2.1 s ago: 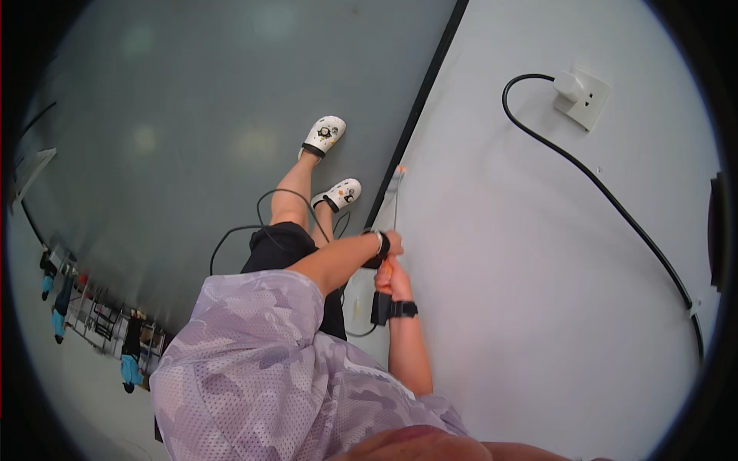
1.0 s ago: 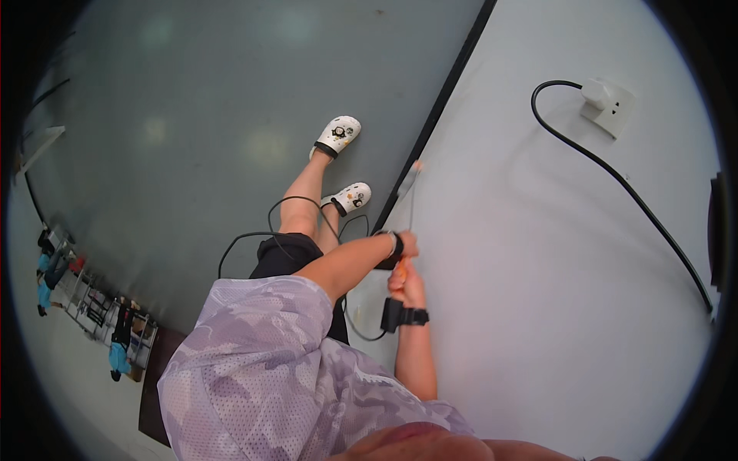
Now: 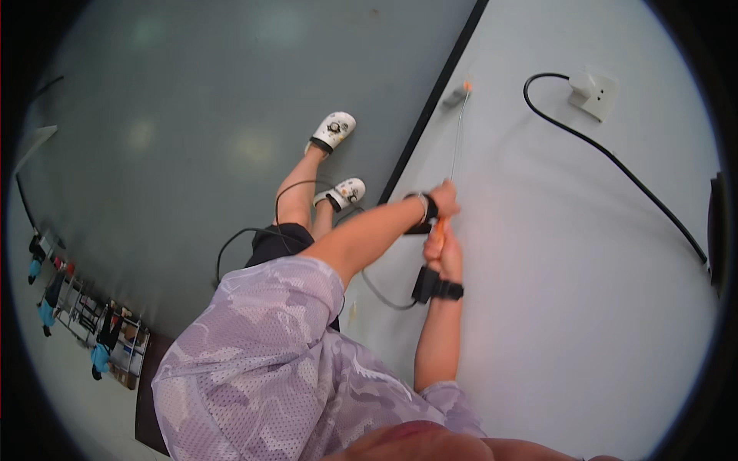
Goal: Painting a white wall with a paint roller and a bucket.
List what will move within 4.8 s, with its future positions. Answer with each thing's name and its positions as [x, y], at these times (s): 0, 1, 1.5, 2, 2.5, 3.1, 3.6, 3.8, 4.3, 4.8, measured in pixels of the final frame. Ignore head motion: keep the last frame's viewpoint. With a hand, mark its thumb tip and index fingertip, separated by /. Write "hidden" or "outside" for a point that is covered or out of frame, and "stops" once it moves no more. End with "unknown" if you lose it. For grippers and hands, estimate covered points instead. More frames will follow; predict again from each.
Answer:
paint roller with orange handle: [453, 167] [455, 140] [430, 194] [413, 220] [421, 206] [423, 207] [448, 147] [408, 193] [437, 156] [455, 165]
left hand: [453, 213]/[440, 199] [464, 175]/[451, 170] [441, 228]/[428, 223] [424, 252]/[412, 248] [421, 247]/[412, 229] [420, 243]/[410, 230] [452, 187]/[439, 182] [411, 235]/[404, 212] [442, 210]/[431, 195] [451, 215]/[439, 193]
right hand: [448, 227]/[436, 233] [461, 183]/[450, 191] [435, 233]/[426, 243] [415, 259]/[407, 268] [411, 261]/[403, 266] [409, 259]/[399, 264] [441, 199]/[430, 205] [399, 250]/[390, 256] [429, 221]/[418, 230] [437, 231]/[424, 237]

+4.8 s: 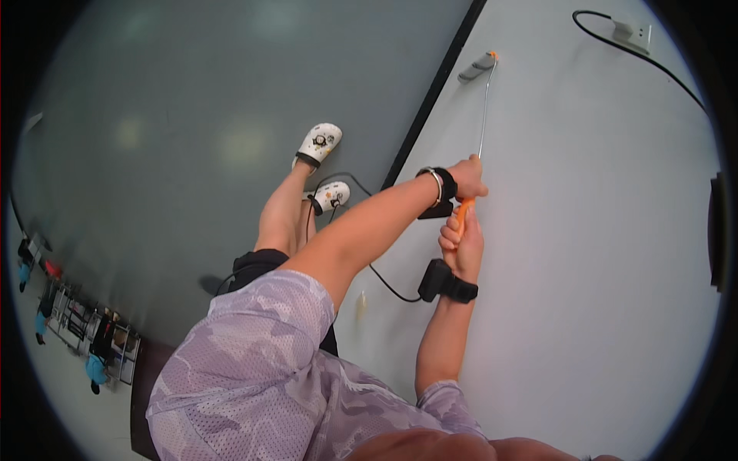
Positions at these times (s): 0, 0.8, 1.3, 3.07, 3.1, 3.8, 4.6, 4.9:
paint roller with orange handle: [481, 145] [424, 223] [465, 181] [438, 172] [437, 172] [423, 191] [393, 252] [428, 217]
left hand: [475, 198]/[460, 176] [416, 267]/[407, 244] [459, 221]/[448, 199] [441, 216]/[429, 205] [441, 217]/[429, 205] [429, 235]/[417, 220] [406, 281]/[396, 276] [427, 259]/[419, 249]
right hand: [467, 212]/[453, 218] [408, 287]/[398, 289] [449, 241]/[438, 246] [430, 232]/[418, 237] [430, 230]/[419, 236] [418, 246]/[409, 254] [399, 295]/[389, 302] [417, 277]/[408, 284]

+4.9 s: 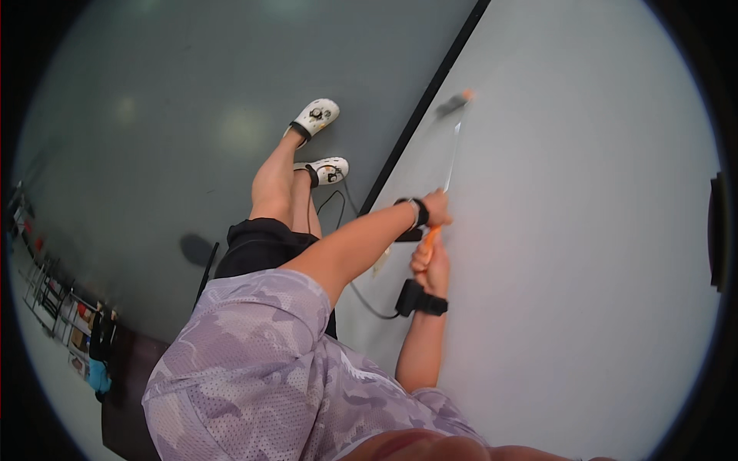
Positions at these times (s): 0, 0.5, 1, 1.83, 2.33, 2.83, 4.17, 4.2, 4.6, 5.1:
paint roller with orange handle: [447, 179] [445, 191] [451, 227] [435, 249] [391, 264] [367, 245] [322, 232] [324, 236] [338, 208] [341, 102]
left hand: [441, 227]/[431, 217] [442, 240]/[431, 222] [443, 267]/[434, 257] [418, 289]/[414, 261] [357, 226]/[353, 218] [258, 148]/[267, 130] [299, 247]/[298, 259] [297, 249]/[294, 259] [323, 199]/[324, 196] [310, 76]/[305, 67]
right hand: [436, 240]/[425, 248] [435, 256]/[423, 259] [434, 294]/[421, 295] [406, 316]/[395, 316] [364, 307]/[365, 306] [358, 300]/[362, 296] [275, 269]/[298, 255] [271, 267]/[294, 253] [317, 303]/[318, 291] [264, 290]/[265, 281]

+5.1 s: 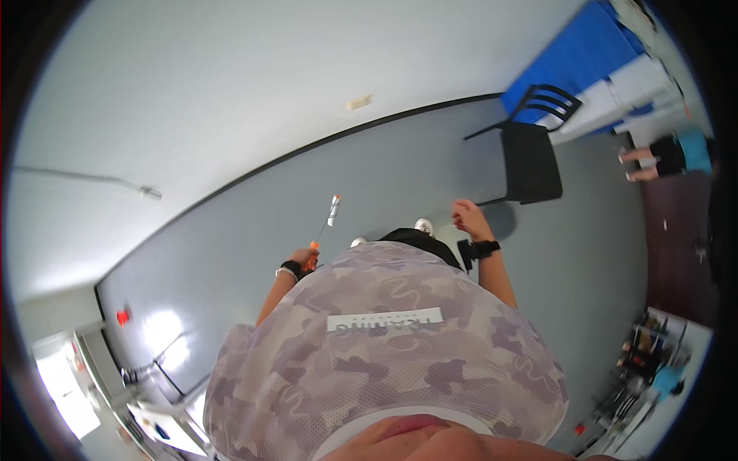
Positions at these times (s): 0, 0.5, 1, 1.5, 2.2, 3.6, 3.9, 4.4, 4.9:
paint roller with orange handle: [322, 229] [280, 296] [310, 331] [293, 343] [311, 356] [209, 243] [203, 203] [231, 131] [234, 123]
left hand: [319, 252]/[317, 257] [294, 306]/[295, 307] [323, 339]/[324, 341] [308, 347]/[312, 349] [324, 356]/[330, 356] [208, 267]/[207, 268] [199, 219]/[198, 220] [206, 140]/[206, 140] [204, 125]/[206, 121]
right hand: [455, 206]/[452, 206] [422, 196]/[422, 196] [417, 215]/[417, 215] [378, 221]/[378, 219] [291, 225]/[293, 223] [298, 192]/[300, 192] [322, 217]/[324, 215] [294, 256]/[297, 253] [303, 262]/[306, 260]

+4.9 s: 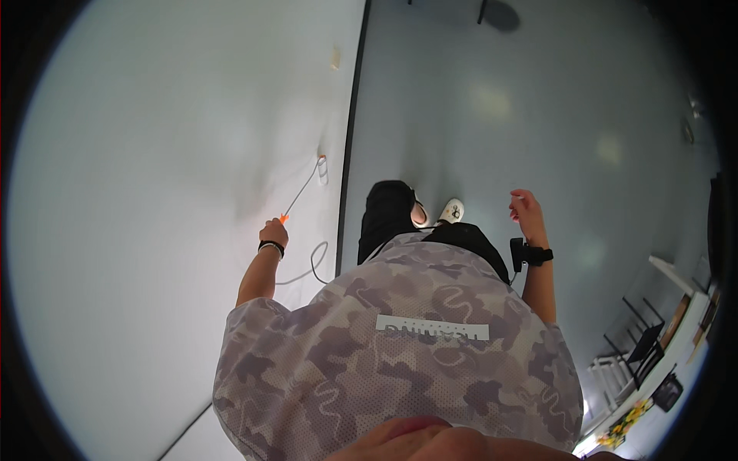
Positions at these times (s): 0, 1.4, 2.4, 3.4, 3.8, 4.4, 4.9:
paint roller with orange handle: [300, 194] [330, 50] [322, 156] [287, 243] [341, 246] [410, 279] [434, 325]
left hand: [280, 228]/[276, 224] [314, 71]/[313, 69] [312, 200]/[310, 199] [357, 286]/[345, 274] [377, 352]/[376, 349] [421, 376]/[420, 373] [427, 403]/[424, 400]
right hand: [516, 198]/[514, 195] [443, 204]/[444, 201] [460, 151]/[458, 147] [344, 271]/[339, 267] [385, 248]/[389, 246] [430, 271]/[432, 270] [442, 325]/[446, 323]

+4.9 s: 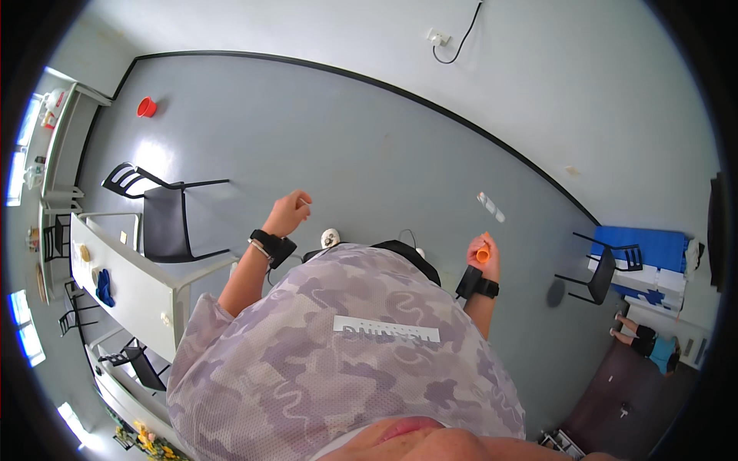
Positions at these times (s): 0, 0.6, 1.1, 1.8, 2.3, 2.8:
paint roller with orange handle: [484, 226] [421, 157] [325, 57] [290, 43] [327, 62] [365, 50]
left hand: [307, 209]/[309, 205] [287, 176]/[290, 175] [287, 79]/[292, 91] [280, 50]/[276, 52] [308, 54]/[307, 53] [353, 36]/[356, 38]
right hand: [485, 236]/[487, 240] [435, 171]/[427, 176] [325, 61]/[325, 71] [295, 43]/[294, 49] [273, 137]/[271, 140] [174, 181]/[180, 175]

